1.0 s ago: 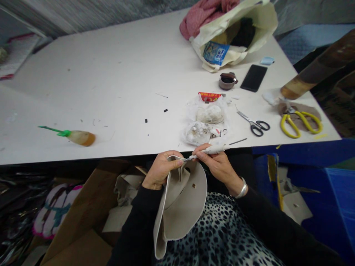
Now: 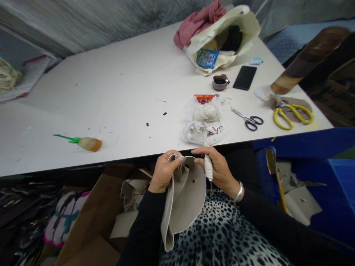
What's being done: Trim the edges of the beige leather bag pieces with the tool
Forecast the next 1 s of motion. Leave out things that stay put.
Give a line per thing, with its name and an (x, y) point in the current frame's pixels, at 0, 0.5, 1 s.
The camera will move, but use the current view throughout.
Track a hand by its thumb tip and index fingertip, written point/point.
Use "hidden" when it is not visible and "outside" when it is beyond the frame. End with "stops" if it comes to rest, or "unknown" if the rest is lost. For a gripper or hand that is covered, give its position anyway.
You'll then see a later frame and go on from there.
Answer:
white-wrapped awl tool: (209, 167) (196, 175) (203, 185)
beige leather bag piece: (183, 196) (188, 210) (190, 222)
left hand: (185, 159)/(181, 160) (190, 169)/(186, 172) (183, 180)/(190, 179)
right hand: (196, 162)/(195, 154) (183, 178)/(189, 170) (186, 186)/(190, 181)

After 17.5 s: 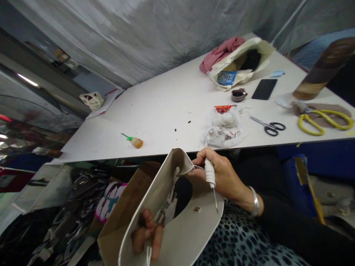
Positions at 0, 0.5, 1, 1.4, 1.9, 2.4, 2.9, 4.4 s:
white-wrapped awl tool: (210, 171) (211, 186) (210, 175) (217, 160) (243, 141) (235, 141) (230, 143) (237, 140)
beige leather bag piece: (172, 214) (190, 227) (188, 198) (182, 183) (206, 178) (205, 176) (206, 179) (211, 181)
right hand: (190, 171)/(199, 165) (192, 183)/(199, 178) (198, 167)/(201, 167) (205, 153)/(202, 147) (228, 136)/(228, 136) (222, 137)/(221, 136) (220, 138)/(220, 137) (222, 144)/(223, 151)

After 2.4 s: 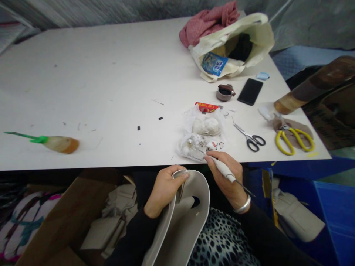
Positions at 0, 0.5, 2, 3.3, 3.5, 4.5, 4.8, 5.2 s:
white-wrapped awl tool: (224, 169) (217, 170) (226, 167) (236, 164) (226, 161) (221, 180) (216, 222) (256, 219)
beige leather bag piece: (180, 219) (181, 224) (189, 231) (178, 228) (180, 230) (188, 218) (186, 209) (186, 218)
left hand: (190, 174)/(188, 175) (191, 178)/(190, 178) (199, 185)/(198, 187) (186, 176)/(183, 177) (189, 178)/(185, 179) (188, 181)/(184, 182) (188, 186)/(183, 186) (184, 191)/(177, 189)
right hand: (208, 159)/(206, 157) (203, 161)/(203, 157) (207, 171)/(206, 178) (212, 160)/(208, 161) (207, 164)/(204, 170) (201, 180)/(198, 183) (196, 211)/(192, 209) (225, 201)/(216, 196)

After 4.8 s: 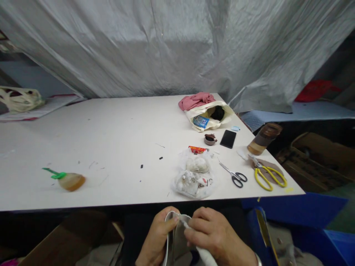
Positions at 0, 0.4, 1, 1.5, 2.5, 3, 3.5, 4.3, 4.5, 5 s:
white-wrapped awl tool: (205, 256) (232, 239) (227, 259) (179, 260) outside outside outside outside outside outside
beige leather bag piece: (179, 244) (179, 259) outside outside outside outside outside outside outside outside
left hand: (181, 217)/(177, 222) (178, 223)/(172, 226) (73, 265)/(70, 265) outside outside outside outside outside outside outside
right hand: (188, 243)/(184, 241) (209, 224)/(202, 220) (201, 239)/(201, 231) outside/(166, 252) outside outside outside outside/(161, 261) outside/(161, 260) outside

